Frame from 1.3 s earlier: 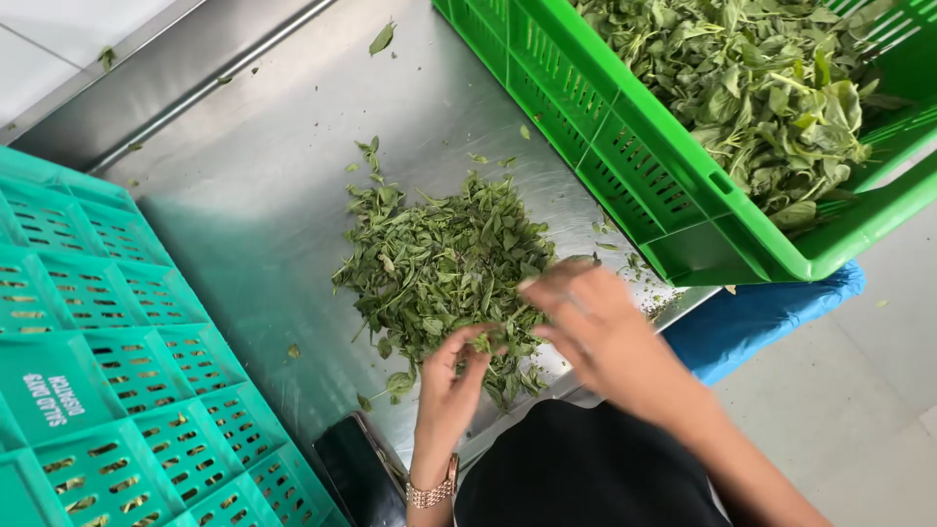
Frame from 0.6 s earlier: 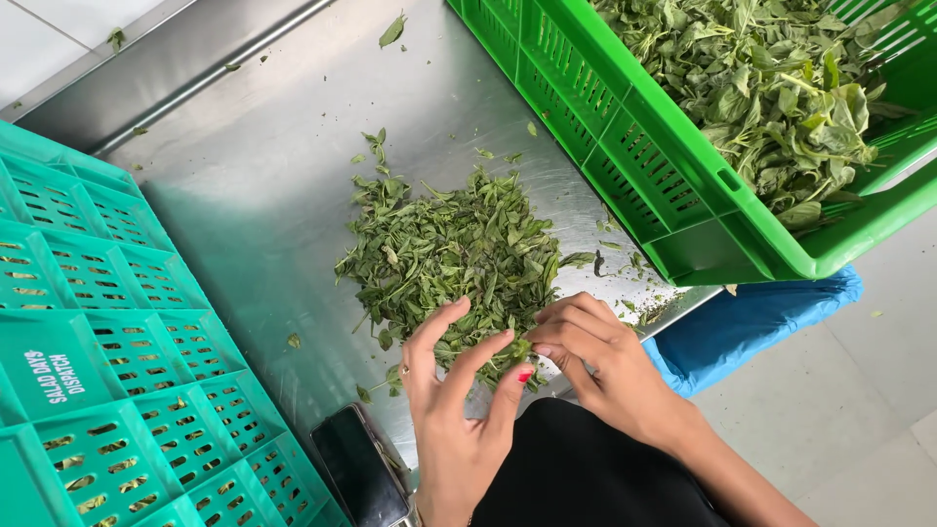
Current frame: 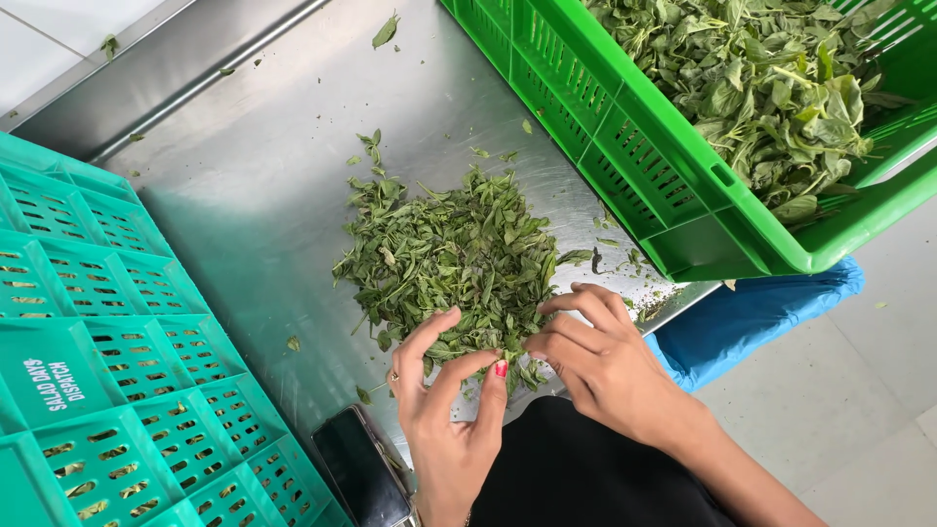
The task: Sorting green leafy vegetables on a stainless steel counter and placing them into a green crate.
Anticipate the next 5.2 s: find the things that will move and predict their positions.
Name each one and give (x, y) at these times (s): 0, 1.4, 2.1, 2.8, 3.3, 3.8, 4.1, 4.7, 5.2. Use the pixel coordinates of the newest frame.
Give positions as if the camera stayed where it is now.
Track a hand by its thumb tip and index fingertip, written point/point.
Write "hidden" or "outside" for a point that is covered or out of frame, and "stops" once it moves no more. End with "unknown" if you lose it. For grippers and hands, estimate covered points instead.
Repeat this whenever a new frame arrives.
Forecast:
small bunch of green leaves: hidden hidden (516, 305) (524, 309) (529, 311) (622, 286) (612, 278) (592, 261) (554, 307)
left hand: (498, 373)/(493, 354) (585, 376)/(591, 359) (499, 330)/(498, 318) (499, 288)/(502, 278) (512, 318)/(514, 306) (491, 314)/(483, 290) (543, 318)/(538, 299) (489, 337)/(489, 319) (493, 341)/(495, 326)
right hand: (554, 365)/(535, 347) (686, 383)/(661, 359) (560, 347)/(561, 340) (576, 319)/(566, 312) (538, 301)/(532, 290) (626, 259)/(620, 257) (570, 256)/(568, 253) (593, 236)/(592, 238) (534, 319)/(534, 310)

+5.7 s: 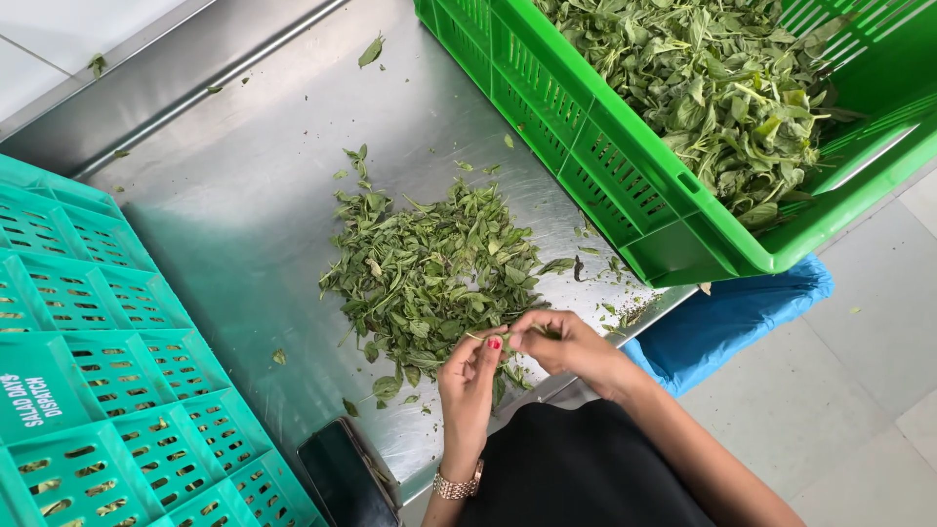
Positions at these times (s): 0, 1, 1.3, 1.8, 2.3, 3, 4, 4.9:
small bunch of green leaves: (539, 332) (537, 310) (525, 203) (550, 222) (503, 181) (475, 282) (563, 283) hidden
left hand: (497, 345)/(504, 331) (515, 358)/(519, 356) (511, 369)/(517, 358) (475, 349)/(481, 340) (473, 365)/(479, 356) (439, 339)/(426, 307) (441, 352)/(448, 340) (390, 288)/(384, 282)
right hand: (518, 339)/(514, 342) (520, 264)/(518, 275) (501, 199)/(503, 209) (545, 192)/(547, 195) (493, 190)/(511, 192) (459, 291)/(451, 289) (540, 284)/(525, 274) (714, 106)/(747, 63)

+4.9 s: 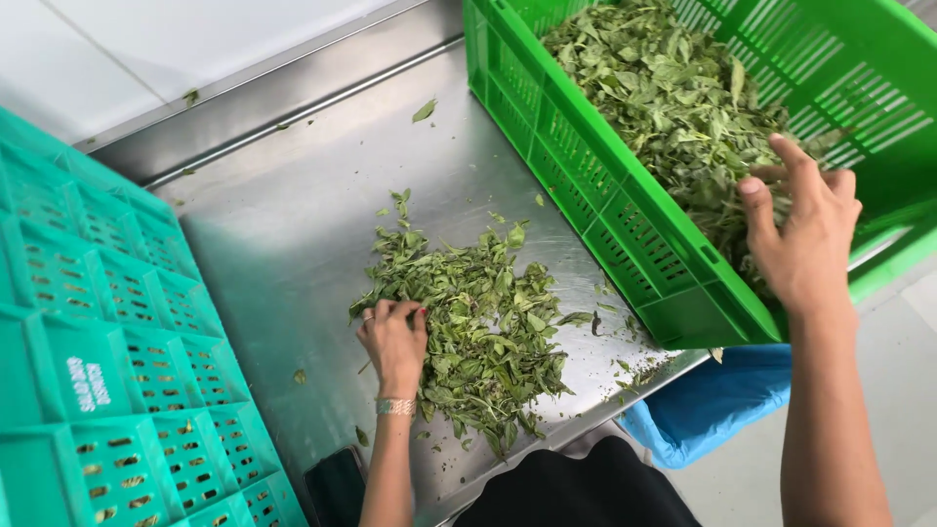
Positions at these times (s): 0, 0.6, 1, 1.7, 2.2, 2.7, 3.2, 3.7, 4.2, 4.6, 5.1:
pale green leaf: hidden (466, 336) (504, 351) (792, 255) (797, 251) (784, 241) stops
thick-stemmed leafy sprig: hidden hidden hidden (432, 233) (442, 214) (523, 315) (519, 352) (518, 401) (522, 415) (526, 402) (504, 402)
left hand: (420, 312)/(415, 306) (460, 340)/(463, 337) (477, 357)/(476, 348) (424, 236)/(431, 216) (436, 227)/(438, 228) (479, 320)/(494, 314) (474, 372)/(480, 317) (493, 364)/(501, 354) (504, 371)/(502, 357) (509, 384)/(505, 374) (474, 359)/(489, 330)
right hand: (749, 181)/(780, 149) (487, 382)/(498, 343) (537, 363)/(526, 350) (840, 257)/(833, 250) (863, 256)/(845, 254) (550, 327)/(530, 335) (549, 334)/(527, 336) (514, 374)/(516, 362) (532, 397)/(521, 384) (517, 385)/(532, 365) (513, 376)/(501, 390)

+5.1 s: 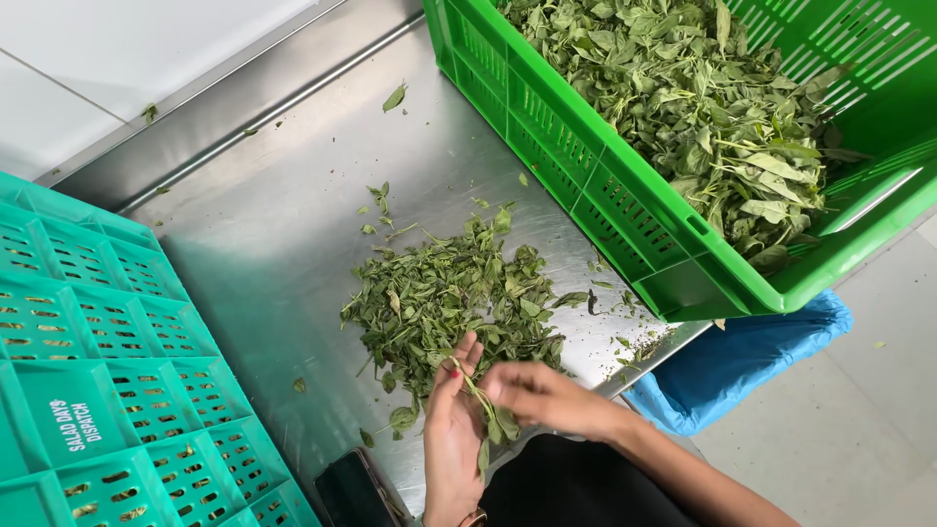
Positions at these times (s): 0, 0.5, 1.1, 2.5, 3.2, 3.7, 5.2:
thick-stemmed leafy sprig: (490, 411) (493, 414) (503, 419) (471, 423) (539, 467) hidden hidden
left hand: (454, 372)/(468, 339) (472, 381)/(479, 372) (484, 369)/(494, 376) (429, 377)/(450, 374) (434, 379)/(448, 380) (436, 387)/(450, 387) (563, 439)/(573, 399)
right hand: (497, 383)/(487, 398) (503, 415)/(496, 398) (510, 406)/(512, 398) (469, 431)/(466, 424) (508, 451)/(528, 470) (763, 159)/(805, 100) (591, 435)/(581, 427)

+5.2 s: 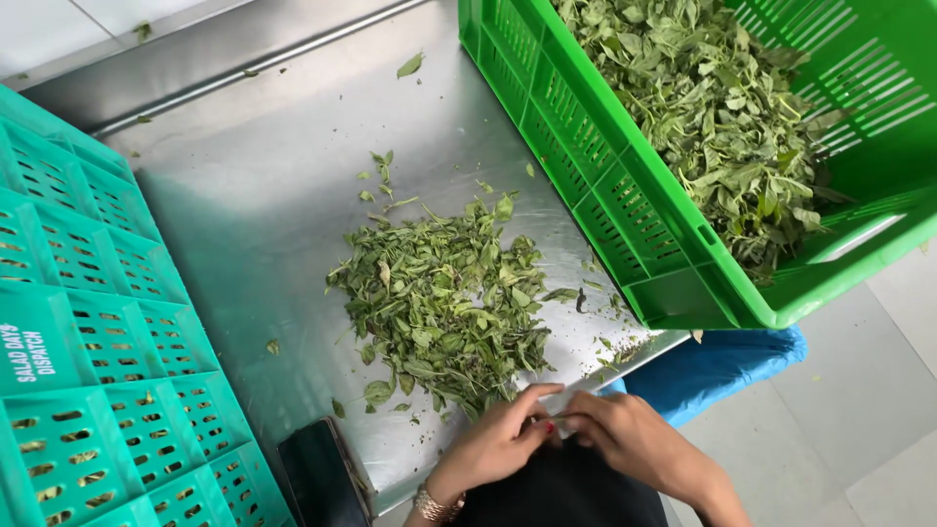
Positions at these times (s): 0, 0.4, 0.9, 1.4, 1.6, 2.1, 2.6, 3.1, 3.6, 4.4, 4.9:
thin-stemmed leafy sprig: hidden hidden (445, 222) (472, 220) (489, 251) (535, 324) (560, 365) (517, 354) (525, 386) (573, 508) hidden
left hand: (548, 428)/(562, 390) (444, 323)/(444, 309) (425, 224)/(442, 211) (437, 233)/(435, 224) (464, 283)/(459, 267) (504, 353)/(494, 340) (530, 402)/(525, 406) (492, 374)/(495, 358) (505, 405)/(507, 393) (538, 504)/(535, 526) unknown
right hand: (578, 426)/(569, 417) (710, 412)/(724, 384) (628, 399)/(626, 375) (587, 375)/(588, 362) (546, 347)/(544, 336) (556, 331)/(557, 319) (600, 352)/(607, 348) (643, 403)/(631, 357) (538, 402)/(533, 383) (574, 498)/(591, 514) outside

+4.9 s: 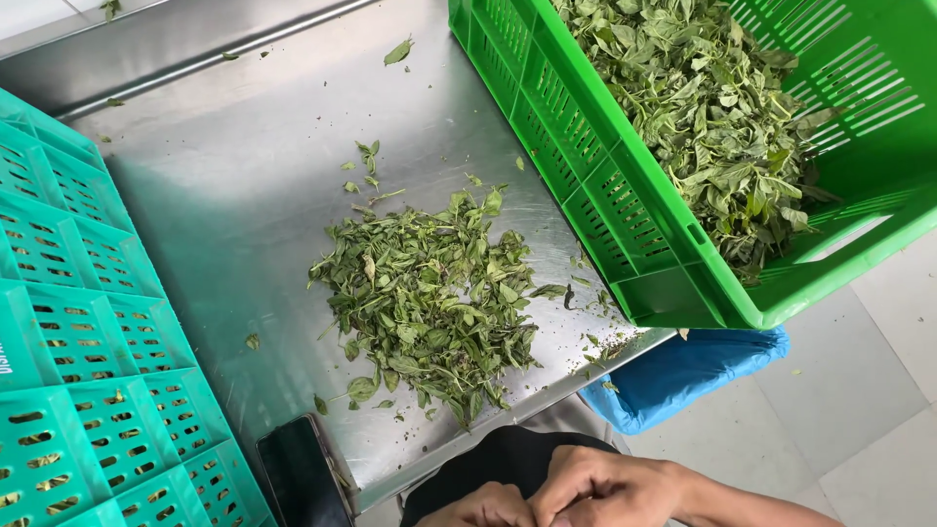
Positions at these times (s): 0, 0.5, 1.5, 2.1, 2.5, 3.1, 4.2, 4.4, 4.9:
bright green leafy sprig: hidden hidden hidden (455, 352) (479, 378) (468, 356) hidden hidden hidden
right hand: outside (618, 525)/outside (650, 392)/(664, 385) (525, 386)/(525, 372) (500, 392)/(490, 371) (547, 417)/(531, 384) (735, 258)/(769, 242) (732, 262)/(739, 255) (738, 264)/(742, 261)

